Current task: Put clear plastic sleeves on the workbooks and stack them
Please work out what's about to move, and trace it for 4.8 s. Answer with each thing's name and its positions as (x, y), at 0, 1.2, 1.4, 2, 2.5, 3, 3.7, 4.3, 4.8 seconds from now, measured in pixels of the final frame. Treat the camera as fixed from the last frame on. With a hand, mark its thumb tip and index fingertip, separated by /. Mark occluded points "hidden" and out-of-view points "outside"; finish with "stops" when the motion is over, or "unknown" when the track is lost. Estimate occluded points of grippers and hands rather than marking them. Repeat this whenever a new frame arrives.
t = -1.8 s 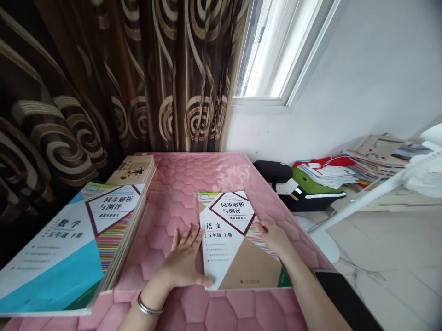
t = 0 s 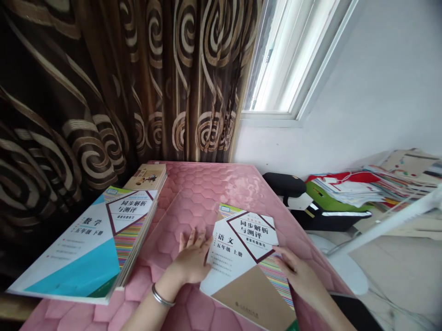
white and tan Chinese workbook: (247, 263) (248, 265) (250, 269) (217, 274) (220, 274) (215, 275) (219, 274) (216, 267) (221, 265)
clear plastic book sleeve: (185, 230) (190, 226) (190, 225) (218, 210) (212, 207) (211, 208) (210, 208) (212, 201) (212, 201)

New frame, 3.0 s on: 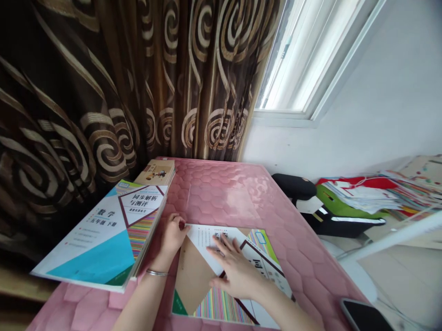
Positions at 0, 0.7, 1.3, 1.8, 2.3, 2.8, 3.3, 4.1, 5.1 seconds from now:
white and tan Chinese workbook: (224, 271) (230, 271) (228, 264) (232, 262) (233, 263) (232, 264) (232, 262) (232, 266) (232, 266)
clear plastic book sleeve: (221, 205) (221, 205) (224, 198) (224, 198) (224, 198) (224, 198) (228, 199) (221, 210) (220, 211)
left hand: (186, 225)/(185, 224) (186, 224)/(185, 222) (191, 219)/(188, 227) (189, 221)/(188, 219) (191, 221)/(188, 220) (184, 217)/(182, 214) (193, 204)/(194, 204) (187, 224)/(183, 211) (187, 223)/(184, 214)
right hand: (213, 284)/(207, 249) (218, 307)/(214, 297) (222, 211)/(224, 216) (252, 211)/(254, 214) (272, 213)/(270, 216) (208, 233)/(207, 219) (217, 233)/(209, 216) (202, 241)/(203, 230) (203, 242)/(204, 233)

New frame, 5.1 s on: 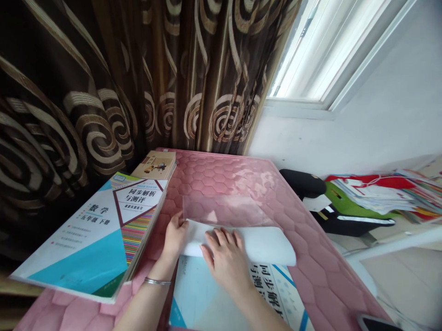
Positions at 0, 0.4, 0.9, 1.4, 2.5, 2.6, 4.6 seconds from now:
right hand: (204, 245)/(206, 235) (204, 246)/(206, 237) (204, 245)/(206, 235) (203, 246)/(207, 240) (214, 241)/(210, 233) (220, 241)/(215, 233) unknown

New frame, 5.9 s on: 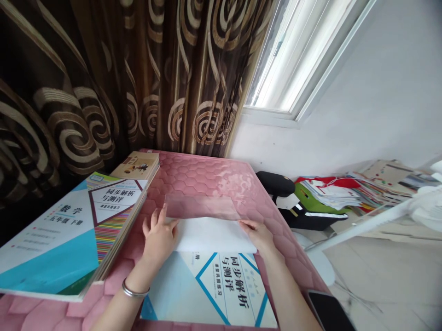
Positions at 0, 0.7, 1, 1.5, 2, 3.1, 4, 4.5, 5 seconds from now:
left hand: (174, 226)/(179, 221) (206, 226)/(206, 216) (208, 226)/(208, 215) (211, 228)/(212, 218) (209, 228)/(209, 220) (163, 218)/(159, 224) (163, 225)/(164, 233) stops

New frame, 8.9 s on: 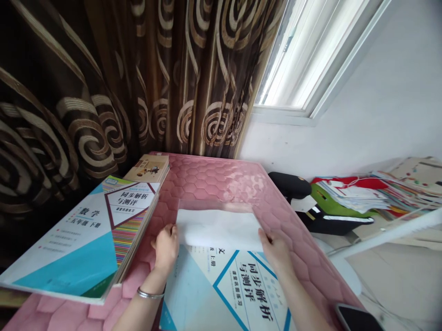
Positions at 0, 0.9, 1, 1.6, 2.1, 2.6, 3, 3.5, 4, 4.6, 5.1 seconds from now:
clear plastic book sleeve: (216, 210) (217, 209) (221, 202) (220, 205) (217, 207) stops

